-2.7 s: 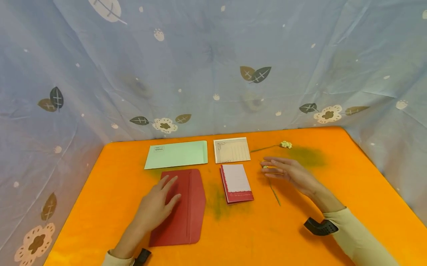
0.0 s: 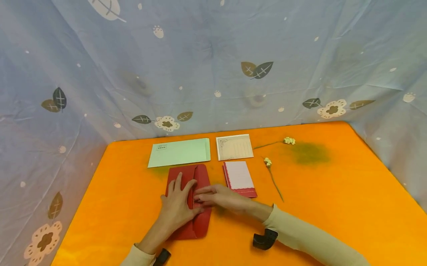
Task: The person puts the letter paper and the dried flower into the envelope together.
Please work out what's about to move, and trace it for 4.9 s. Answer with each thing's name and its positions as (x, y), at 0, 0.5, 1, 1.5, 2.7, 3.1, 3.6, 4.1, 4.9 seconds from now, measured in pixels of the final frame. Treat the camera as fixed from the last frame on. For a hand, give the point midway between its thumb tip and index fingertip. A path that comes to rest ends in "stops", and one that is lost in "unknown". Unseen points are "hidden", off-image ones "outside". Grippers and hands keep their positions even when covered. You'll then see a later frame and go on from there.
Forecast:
pink and white letter paper: (240, 180) (240, 180) (239, 182) (236, 182) (205, 188) (204, 187) (203, 187) (198, 188) hidden
right hand: (197, 196) (238, 170) (242, 172) (245, 173) (214, 186) (218, 178) (216, 179) (204, 186) (216, 186)

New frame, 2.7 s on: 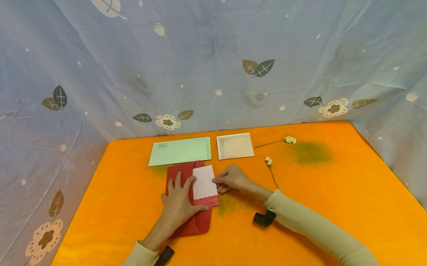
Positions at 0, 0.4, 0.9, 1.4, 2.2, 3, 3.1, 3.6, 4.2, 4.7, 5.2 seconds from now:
yellow dried flower: (274, 177) (274, 177) (274, 177) (274, 177) (274, 177) (274, 178) (273, 178) (260, 179) (218, 179) (202, 183) (201, 183)
right hand: (214, 184) (218, 176) (216, 177) (205, 185) (216, 184) (274, 176) (273, 177) (258, 177) (217, 177) (200, 182) (199, 183)

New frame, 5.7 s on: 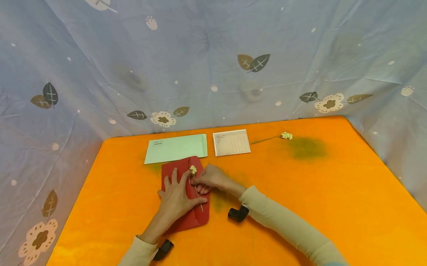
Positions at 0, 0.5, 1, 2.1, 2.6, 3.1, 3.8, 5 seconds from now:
yellow dried flower: (196, 188) (192, 189) (190, 172) hidden hidden hidden hidden hidden
left hand: (200, 186) (198, 185) (198, 187) (199, 189) (195, 149) (205, 144) (203, 147) (203, 148)
right hand: (195, 188) (190, 187) (198, 167) (200, 168) (211, 144) (207, 145) (207, 140) (244, 141)

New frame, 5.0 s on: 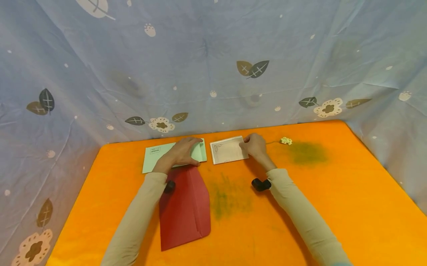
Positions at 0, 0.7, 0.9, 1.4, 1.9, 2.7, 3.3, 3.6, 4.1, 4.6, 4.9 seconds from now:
cream lined letter paper: (229, 150) (228, 145) (229, 142) (224, 142) (218, 149) (210, 150) (207, 149) (204, 150) hidden hidden hidden
right hand: (243, 146) (242, 137) (244, 136) (239, 135) (233, 142) (232, 141) (219, 142) (211, 143) (206, 144) (243, 140) (283, 134)

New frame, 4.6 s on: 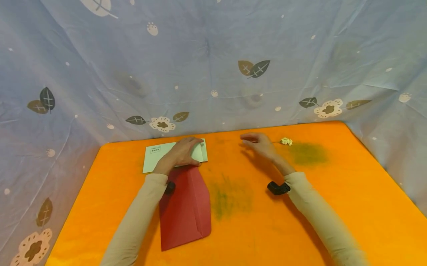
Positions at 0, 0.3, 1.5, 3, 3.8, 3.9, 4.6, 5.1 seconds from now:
yellow dried flower: (274, 143) (274, 143) (267, 137) (218, 143) (206, 146) stops
right hand: (243, 140) (283, 134) (285, 140) (234, 144) (218, 145) (216, 145) (207, 143) (214, 141)

